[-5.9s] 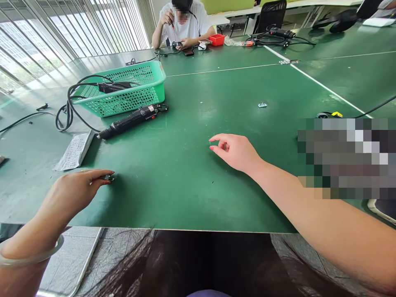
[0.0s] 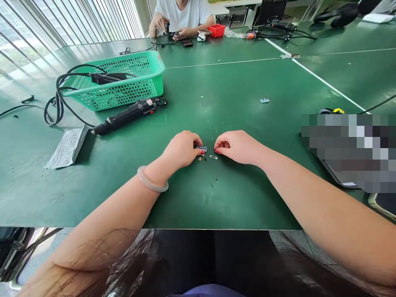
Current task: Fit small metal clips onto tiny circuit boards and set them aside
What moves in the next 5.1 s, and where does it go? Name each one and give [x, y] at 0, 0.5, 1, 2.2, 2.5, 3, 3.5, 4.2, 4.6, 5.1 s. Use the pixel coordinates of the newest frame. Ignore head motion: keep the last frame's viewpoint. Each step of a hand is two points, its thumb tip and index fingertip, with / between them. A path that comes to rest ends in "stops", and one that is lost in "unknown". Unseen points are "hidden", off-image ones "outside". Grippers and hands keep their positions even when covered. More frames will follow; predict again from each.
tiny blue-grey circuit board: [201, 148] [207, 142] [211, 138] [212, 135] [212, 135] [211, 135] [211, 136] [210, 136] [210, 136] [194, 131]
small black and metal contact: [215, 150] [214, 139] [215, 142] [217, 139] [217, 139] [213, 136] [213, 136] hidden hidden hidden
left hand: [202, 150]/[200, 149] [206, 144]/[210, 142] [213, 140]/[212, 135] [217, 142]/[216, 129] [217, 141]/[216, 128] [214, 143]/[214, 127] [214, 145]/[215, 127] [216, 142]/[214, 130] [215, 143]/[213, 131] [198, 132]/[195, 127]
right hand: [217, 150]/[216, 154] [209, 137]/[213, 137] [212, 135]/[214, 138] [212, 133]/[221, 138] [212, 133]/[221, 138] [209, 133]/[217, 138] [209, 133]/[216, 138] [207, 136]/[217, 140] [208, 137]/[215, 141] [206, 151]/[205, 153]

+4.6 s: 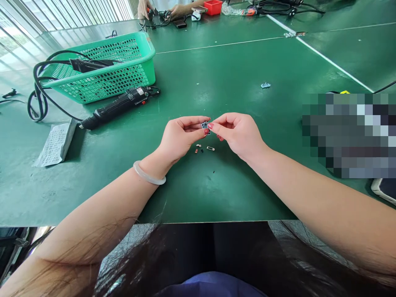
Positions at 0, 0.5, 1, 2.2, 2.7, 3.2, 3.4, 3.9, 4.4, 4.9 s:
tiny blue-grey circuit board: [205, 125] [189, 121] [195, 125] [193, 124] [196, 126] [201, 132] [200, 131] [201, 130] [200, 129] [198, 128]
copper-tipped metal contact: [197, 148] [197, 148] [197, 148] [196, 151] [201, 141] [204, 133] [204, 132] [204, 131] hidden hidden
left hand: [212, 132]/[209, 120] [193, 122]/[189, 117] [198, 132]/[197, 121] [195, 125]/[188, 122] [201, 130]/[193, 124] [205, 138]/[201, 130] [206, 136]/[200, 129] [205, 134]/[199, 128] [204, 131]/[198, 127] [202, 129]/[198, 121]
right hand: [203, 126]/[211, 131] [203, 143]/[201, 145] [202, 143]/[204, 147] [197, 152]/[198, 151] [205, 141]/[204, 143] [210, 134]/[206, 136] [211, 133]/[204, 135] [211, 131]/[202, 132] [212, 116]/[212, 131] [207, 150]/[207, 148]

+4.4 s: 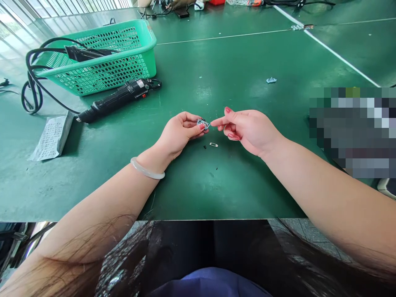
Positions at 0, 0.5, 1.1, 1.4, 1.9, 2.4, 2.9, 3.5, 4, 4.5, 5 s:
tiny blue-grey circuit board: [203, 124] [200, 123] [203, 125] [208, 129] [209, 130] [208, 125] [208, 125] stops
small silver metal clip: [213, 144] [213, 144] [213, 144] [213, 144] [213, 144] [213, 144] [213, 144] [213, 144] [213, 143] [225, 137] [225, 142]
tiny black pin: [205, 147] [205, 147] [207, 134] [210, 127] hidden hidden hidden hidden hidden hidden hidden
left hand: [207, 126]/[200, 122] [205, 124]/[201, 115] [205, 124]/[207, 118] [212, 125]/[215, 122] [217, 125]/[218, 127] [212, 123]/[212, 120] [211, 129]/[209, 118] [210, 132]/[207, 121] stops
right hand: [216, 110]/[215, 126] [209, 146]/[209, 144] [211, 136]/[209, 142] [207, 125]/[209, 131] [206, 128]/[210, 133] [206, 130]/[211, 127] [211, 129]/[209, 127] [212, 133]/[214, 130] [217, 141]/[219, 146] [232, 129]/[228, 139] [223, 144]/[227, 140]

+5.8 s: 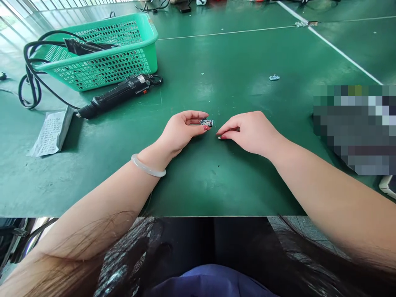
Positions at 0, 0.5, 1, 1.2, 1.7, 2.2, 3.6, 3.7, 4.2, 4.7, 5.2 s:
small silver metal clip: [220, 137] [220, 140] [214, 126] [214, 126] [213, 126] [212, 125] hidden hidden hidden hidden hidden
left hand: [210, 130]/[208, 118] [210, 131]/[208, 119] [215, 134]/[213, 124] [215, 135]/[214, 125] [215, 134]/[214, 124] [215, 133]/[214, 124] [209, 124]/[210, 119] stops
right hand: [223, 133]/[217, 136] [222, 137]/[224, 141] [215, 125]/[216, 130] [216, 127]/[215, 130] [218, 127]/[216, 130] [218, 127]/[216, 131] [214, 128]/[213, 127] stops

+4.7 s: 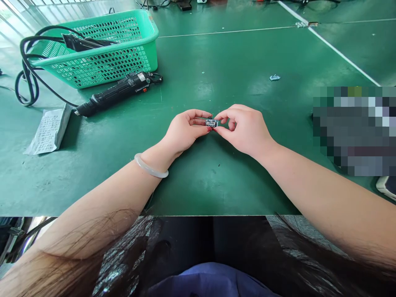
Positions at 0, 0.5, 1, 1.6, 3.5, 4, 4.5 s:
tiny blue-grey circuit board: [211, 123] [211, 123] [212, 119] [207, 121] [83, 159] [86, 160] [89, 160]
left hand: [212, 131]/[211, 118] [212, 131]/[211, 118] [210, 112]/[212, 111] [203, 122]/[209, 116] [88, 157]/[87, 157] unknown
right hand: [216, 126]/[215, 125] [216, 126]/[214, 126] [212, 124]/[210, 123] [201, 127]/[205, 122] [218, 120]/[213, 118] stops

